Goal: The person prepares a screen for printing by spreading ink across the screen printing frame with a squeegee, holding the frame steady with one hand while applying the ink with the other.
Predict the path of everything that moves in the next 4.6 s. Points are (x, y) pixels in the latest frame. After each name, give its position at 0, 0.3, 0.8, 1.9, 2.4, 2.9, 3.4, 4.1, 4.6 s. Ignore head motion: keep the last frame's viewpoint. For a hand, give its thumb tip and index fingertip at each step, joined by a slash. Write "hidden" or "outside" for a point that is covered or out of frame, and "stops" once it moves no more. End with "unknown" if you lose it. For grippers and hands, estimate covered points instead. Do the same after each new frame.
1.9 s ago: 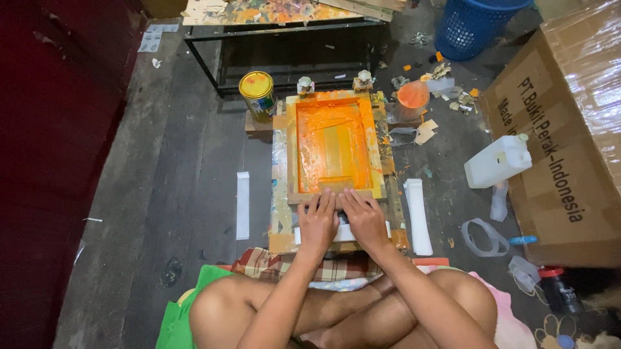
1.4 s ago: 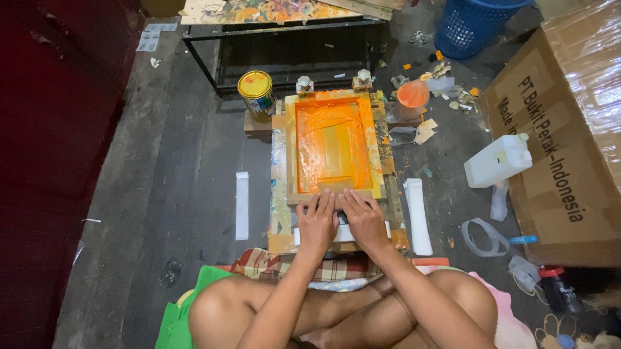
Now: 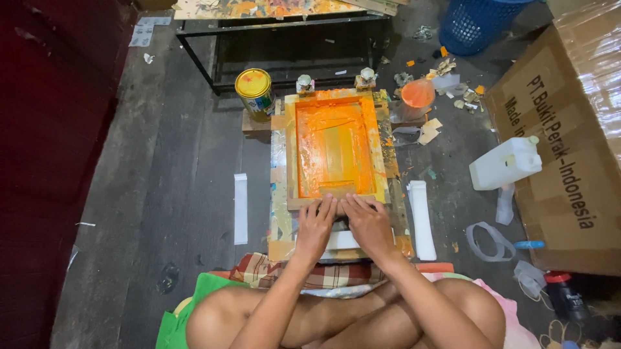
wooden squeegee: (339, 196) (339, 198) (335, 152) (338, 186) (341, 202) (340, 196) stops
left hand: (331, 214)/(335, 199) (332, 208)/(334, 197) (325, 156)/(334, 147) (327, 194)/(330, 187) (331, 208)/(333, 204) (334, 209)/(338, 199) (335, 208)/(337, 196) (337, 212)/(337, 197) (337, 215)/(337, 198)
right hand: (352, 217)/(343, 200) (348, 217)/(340, 201) (348, 161)/(338, 150) (349, 192)/(338, 182) (356, 215)/(344, 206) (351, 211)/(340, 201) stops

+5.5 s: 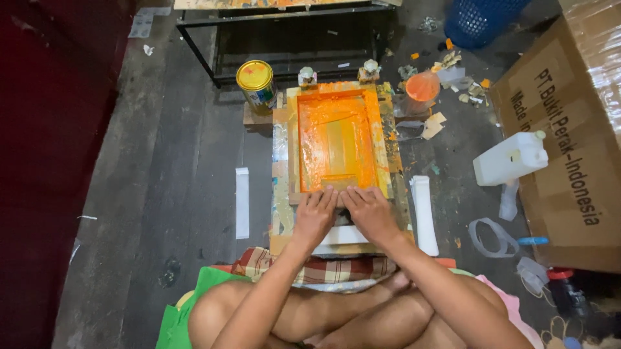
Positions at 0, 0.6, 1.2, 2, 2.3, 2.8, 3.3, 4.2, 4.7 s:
wooden squeegee: (340, 189) (335, 154) (332, 127) (341, 191) (342, 197) (343, 192) stops
left hand: (333, 205)/(337, 190) (326, 161)/(332, 152) (324, 131)/(329, 124) (329, 201)/(330, 198) (333, 211)/(334, 203) (336, 202)/(341, 195) (336, 207)/(341, 194) stops
right hand: (351, 200)/(340, 192) (346, 158)/(338, 150) (344, 133)/(335, 123) (359, 200)/(346, 193) (356, 206)/(346, 197) (354, 209)/(347, 196) (350, 213)/(345, 196) stops

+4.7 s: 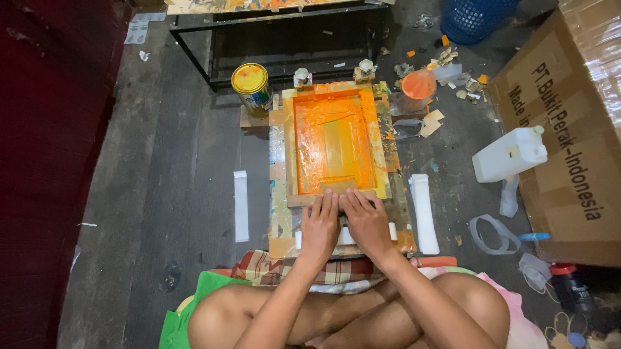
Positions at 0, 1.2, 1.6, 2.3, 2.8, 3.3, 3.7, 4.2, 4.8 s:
wooden squeegee: (339, 190) (337, 192) (334, 146) (331, 134) (335, 182) (341, 196) (342, 191) stops
left hand: (336, 211)/(337, 193) (332, 198)/(335, 185) (320, 153)/(330, 143) (322, 135)/(325, 132) (324, 183)/(329, 184) (330, 200)/(335, 196) (335, 207)/(337, 194) stops
right hand: (349, 213)/(342, 195) (350, 203)/(341, 190) (346, 155)/(337, 148) (346, 142)/(335, 134) (356, 189)/(348, 186) (355, 207)/(351, 203) (355, 218)/(346, 196) (352, 216)/(345, 196) (350, 214)/(345, 196)

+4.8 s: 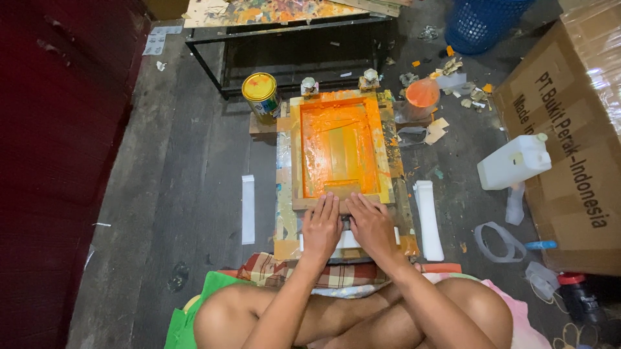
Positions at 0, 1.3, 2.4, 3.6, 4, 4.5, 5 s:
wooden squeegee: (343, 193) (342, 195) (336, 155) (341, 193) (343, 204) stops
left hand: (338, 213)/(337, 196) (338, 214)/(337, 198) (325, 159)/(331, 152) (331, 202)/(330, 198) (333, 214)/(334, 206) (338, 214)/(340, 200) (344, 225)/(339, 203)
right hand: (351, 218)/(346, 200) (352, 217)/(346, 201) (346, 162)/(338, 153) (358, 199)/(345, 191) (358, 213)/(348, 206) (354, 214)/(347, 208) (352, 208)/(348, 204)

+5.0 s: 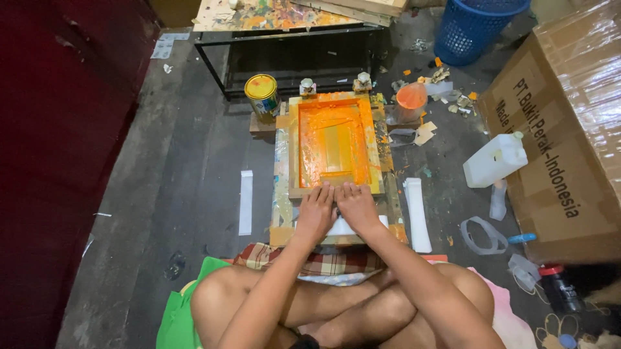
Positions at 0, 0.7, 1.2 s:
wooden squeegee: (337, 184) (342, 181) (335, 172)
left hand: (336, 207)/(332, 187) (320, 205)/(316, 184) (307, 191)/(303, 175)
right hand: (344, 191)/(340, 187) (348, 188)/(344, 182) (346, 184)/(338, 171)

